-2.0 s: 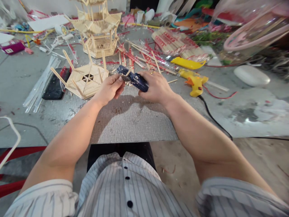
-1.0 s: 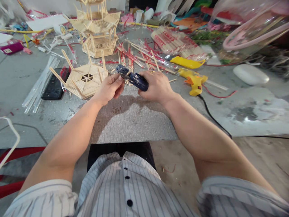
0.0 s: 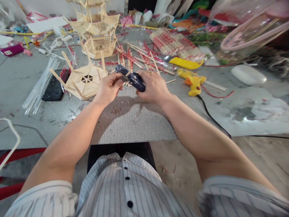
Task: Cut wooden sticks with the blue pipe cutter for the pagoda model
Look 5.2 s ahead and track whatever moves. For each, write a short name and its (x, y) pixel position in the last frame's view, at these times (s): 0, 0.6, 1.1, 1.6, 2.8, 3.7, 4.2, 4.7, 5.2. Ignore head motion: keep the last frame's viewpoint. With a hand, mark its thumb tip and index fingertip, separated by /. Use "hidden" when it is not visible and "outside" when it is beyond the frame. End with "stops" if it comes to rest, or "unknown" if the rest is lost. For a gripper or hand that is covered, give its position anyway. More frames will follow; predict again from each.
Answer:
left hand: (127, 76)/(124, 84) (125, 78)/(124, 83) (126, 78)/(125, 85) (128, 77)/(124, 88) (127, 76)/(121, 90) (127, 79)/(125, 82) (126, 81)/(126, 85) stops
right hand: (137, 91)/(133, 76) (137, 95)/(130, 75) (137, 95)/(129, 73) (137, 93)/(130, 74) (139, 92)/(134, 80) (138, 92)/(133, 76) (139, 96)/(129, 76) (138, 96)/(131, 72) (139, 95)/(131, 70)

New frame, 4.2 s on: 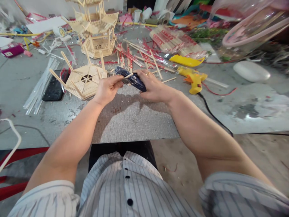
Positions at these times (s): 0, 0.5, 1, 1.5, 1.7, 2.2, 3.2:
left hand: (125, 80)/(125, 85) (125, 81)/(123, 85) (125, 81)/(124, 85) (122, 81)/(122, 90) (124, 82)/(122, 91) (126, 80)/(122, 89) (126, 78)/(121, 87)
right hand: (138, 95)/(129, 75) (138, 95)/(130, 71) (138, 94)/(130, 69) (135, 94)/(130, 69) (134, 93)/(131, 69) (137, 91)/(131, 74) (139, 91)/(133, 78)

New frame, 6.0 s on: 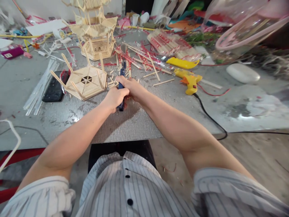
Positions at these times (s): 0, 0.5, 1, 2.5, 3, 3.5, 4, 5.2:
blue pipe cutter: (122, 84) (121, 83) (121, 82) (113, 53) (113, 53) (117, 54) (127, 58) (123, 61)
long wooden stick: (154, 66) (154, 66) (154, 66) (154, 66) (159, 64) (155, 17) hidden (141, 52)
left hand: (130, 93)/(127, 94) (127, 94)/(126, 94) (128, 90)/(127, 91) (121, 83)/(118, 78) (122, 84)/(120, 75) (122, 86)/(117, 68) (124, 89)/(118, 69) (121, 89)/(121, 77)

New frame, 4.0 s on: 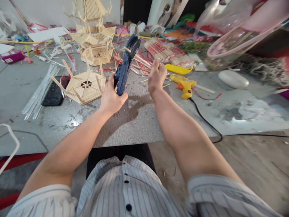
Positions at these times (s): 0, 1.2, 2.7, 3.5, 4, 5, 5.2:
left hand: (123, 94)/(117, 75) (120, 93)/(121, 83) (122, 96)/(121, 80) (122, 95)/(120, 79) (122, 94)/(123, 85) (121, 95)/(123, 81) (121, 95)/(124, 84)

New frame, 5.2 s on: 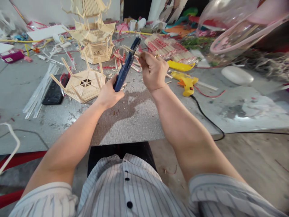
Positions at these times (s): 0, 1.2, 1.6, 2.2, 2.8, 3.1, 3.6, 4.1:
right hand: (139, 57)/(136, 59) (140, 59)/(139, 66) (140, 59)/(138, 65) (139, 58)/(139, 64) (139, 59)/(138, 63) (139, 59)/(138, 63) stops

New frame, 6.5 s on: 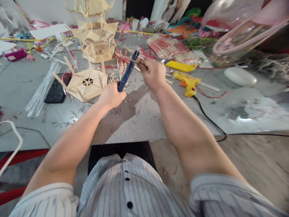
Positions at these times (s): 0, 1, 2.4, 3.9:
blue pipe cutter: (128, 72) (123, 83) (122, 82) (124, 84)
long wooden stick: (139, 63) (138, 68) (136, 68) (139, 68)
right hand: (138, 65)/(137, 67) (134, 69)/(135, 71) (135, 69)/(136, 74) (137, 69)/(136, 73)

